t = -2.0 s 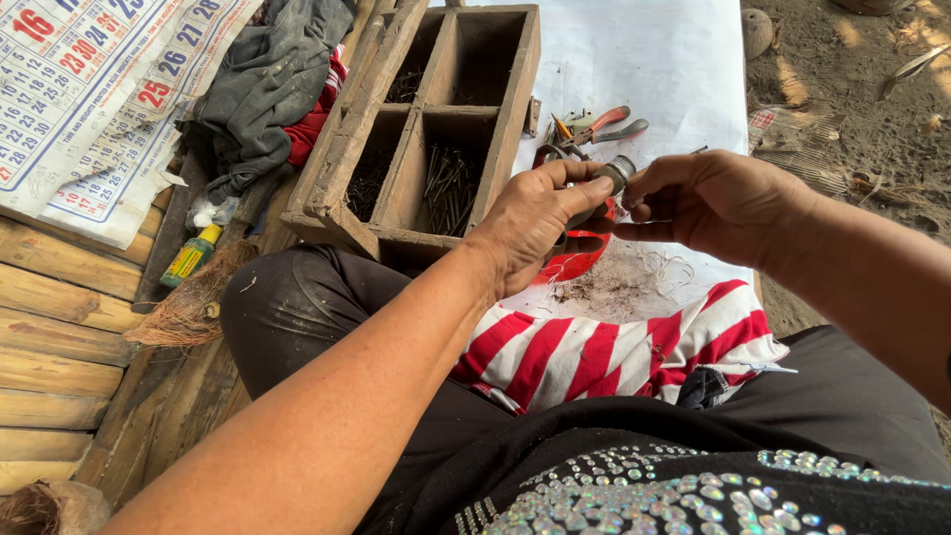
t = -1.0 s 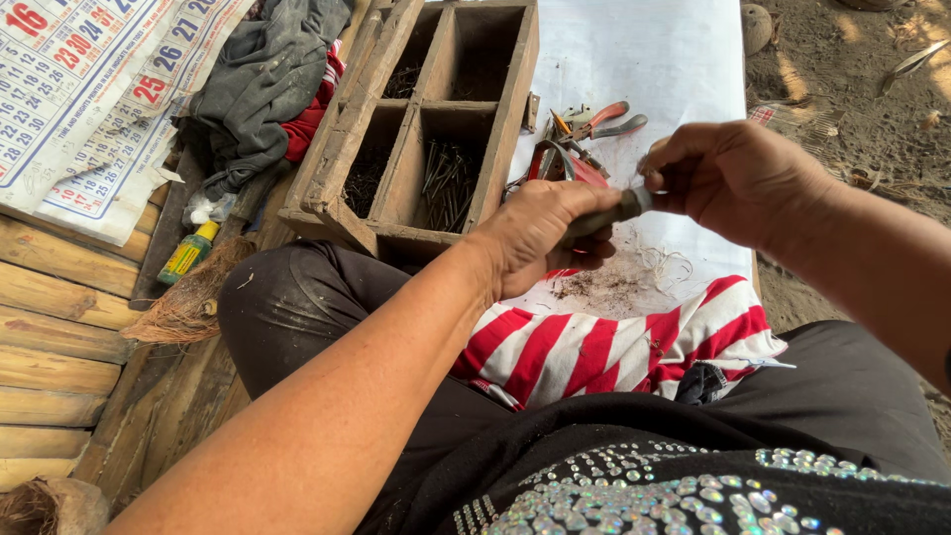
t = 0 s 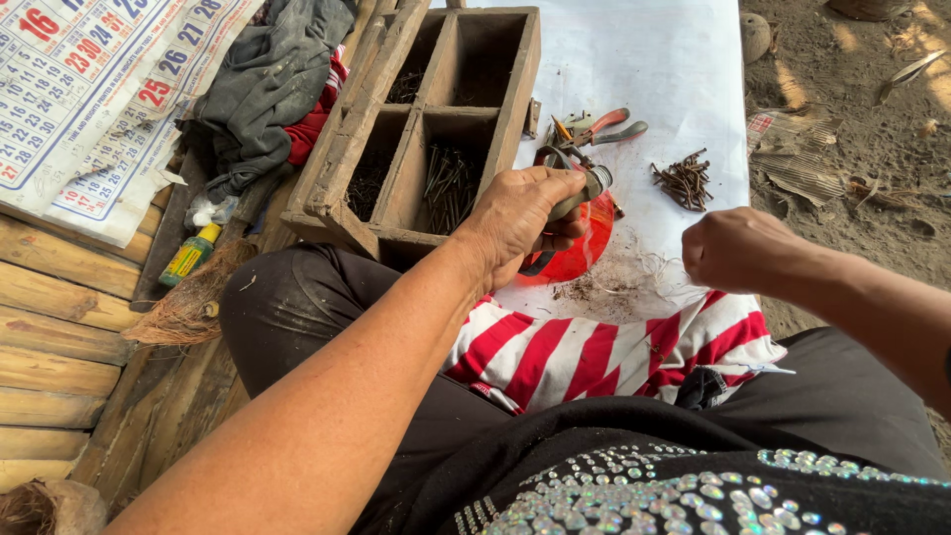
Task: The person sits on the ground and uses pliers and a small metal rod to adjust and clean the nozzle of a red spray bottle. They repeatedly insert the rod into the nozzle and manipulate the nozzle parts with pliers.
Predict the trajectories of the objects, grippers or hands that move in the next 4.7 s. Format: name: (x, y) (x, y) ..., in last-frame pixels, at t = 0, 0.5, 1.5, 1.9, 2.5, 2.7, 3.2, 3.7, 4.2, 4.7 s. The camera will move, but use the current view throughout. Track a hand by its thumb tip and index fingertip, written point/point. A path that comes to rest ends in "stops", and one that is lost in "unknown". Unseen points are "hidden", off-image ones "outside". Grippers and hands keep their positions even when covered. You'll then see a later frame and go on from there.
metal faucet-like nozzle: (584, 190) (592, 199) (604, 213) (620, 246) (608, 215) (608, 216) (612, 232) (603, 211) (600, 221) (587, 285)
left hand: (579, 177)/(581, 198) (595, 186)/(589, 210) (610, 204)/(603, 225) (621, 222)/(629, 243) (616, 199)/(628, 216) (611, 204)/(622, 222) (619, 213)/(618, 243) (608, 206)/(609, 217) (617, 206)/(606, 210) (623, 276)/(608, 267)
right hand: (700, 279)/(693, 276) (632, 189)/(625, 171) (624, 207)/(618, 195) (626, 207)/(628, 199) (641, 201)/(635, 189) (636, 205)/(631, 195) (629, 212)/(637, 202) (658, 192)/(656, 192) (629, 218)/(615, 230) (648, 222)/(649, 237)

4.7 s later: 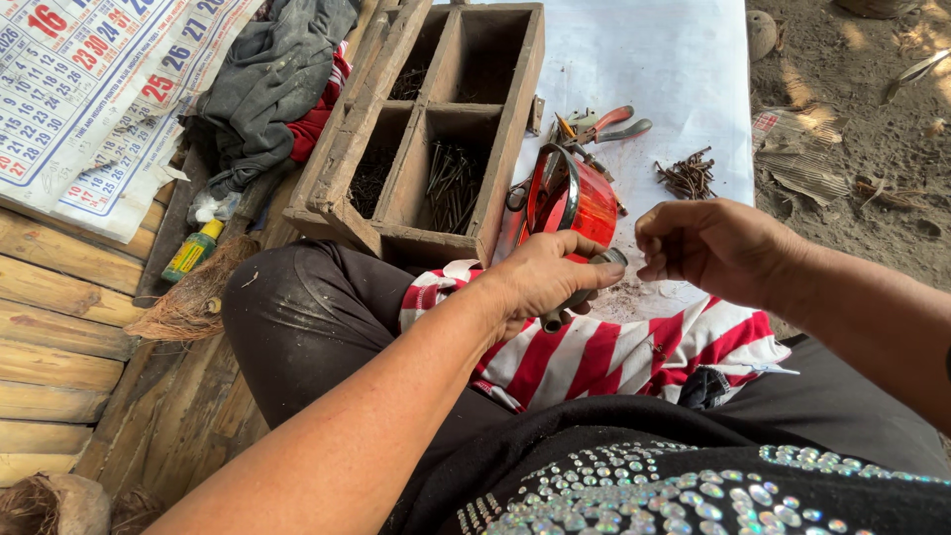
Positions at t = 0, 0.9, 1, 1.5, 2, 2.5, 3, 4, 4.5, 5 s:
metal faucet-like nozzle: (588, 282) (539, 208) (537, 209) (538, 189) hidden hidden hidden hidden (554, 221) (549, 210)
red plastic container with black rim: (574, 205) (567, 228) (567, 226) (563, 220) (564, 218) (564, 217) (547, 223) (570, 237) stops
black-handled scissors: (517, 193) (517, 193) (517, 193) (517, 193) (525, 153) (529, 149) (536, 90) (621, 187) (630, 227) (642, 231)
left hand: (624, 273)/(610, 264) (538, 228)/(533, 209) (534, 232)/(532, 206) (531, 210)/(518, 189) (532, 227)/(522, 183) (532, 222)/(526, 195) (517, 107)/(516, 116) (601, 235)/(608, 198) (590, 208)/(582, 208) (581, 168)/(578, 183)
right hand: (650, 219)/(651, 234) (579, 222)/(569, 205) (582, 221)/(570, 204) (584, 233)/(577, 228) (583, 242)/(576, 244) (575, 220)/(591, 253) (574, 226)/(581, 253) (644, 159)/(633, 165) (628, 183)/(619, 189) (617, 196)/(623, 210)

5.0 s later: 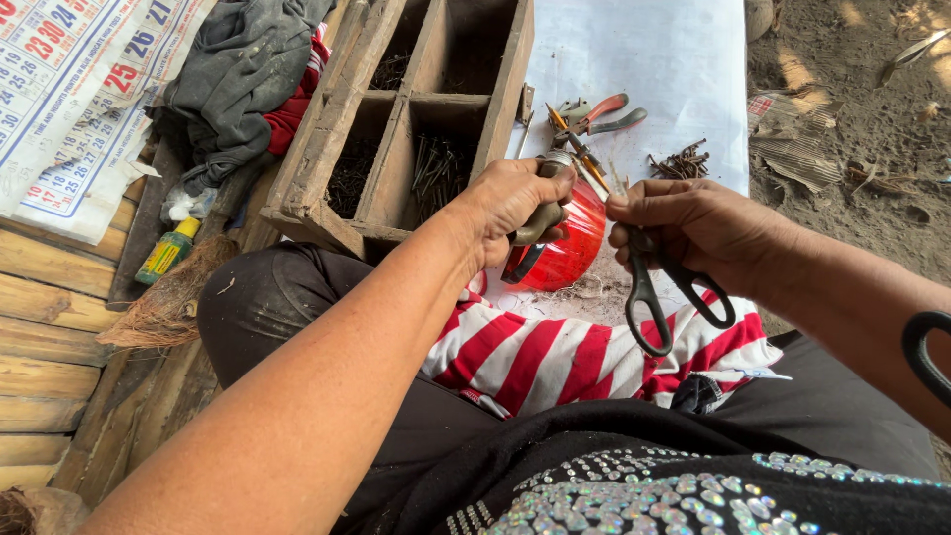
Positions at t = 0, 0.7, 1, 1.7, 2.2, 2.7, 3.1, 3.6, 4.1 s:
metal faucet-like nozzle: (545, 213) (552, 216) (555, 189) (551, 215) (535, 217) (519, 184) (503, 167) (534, 171) (565, 190)
red plastic container with black rim: (569, 245) (569, 245) (569, 245) (569, 245) (569, 245) (561, 233) (573, 203) (598, 209) (620, 241)
black-handled scissors: (649, 253) (642, 248) (645, 247) (626, 249) (638, 261) (638, 276) stops
left hand: (579, 169)/(575, 184) (581, 186)/(583, 183) (576, 188)/(574, 171) (575, 176)/(571, 200) (560, 156)/(559, 185) (549, 197)/(536, 200) (556, 174)/(524, 188) (574, 178)/(563, 178) (608, 193)/(600, 185)
right hand: (617, 199)/(622, 214) (611, 201)/(612, 215) (612, 203)/(616, 216) (598, 203)/(597, 213) (638, 232)/(636, 231) (603, 214)/(605, 222) (612, 180)/(603, 185) (615, 156)/(629, 127) (637, 143)/(641, 193)

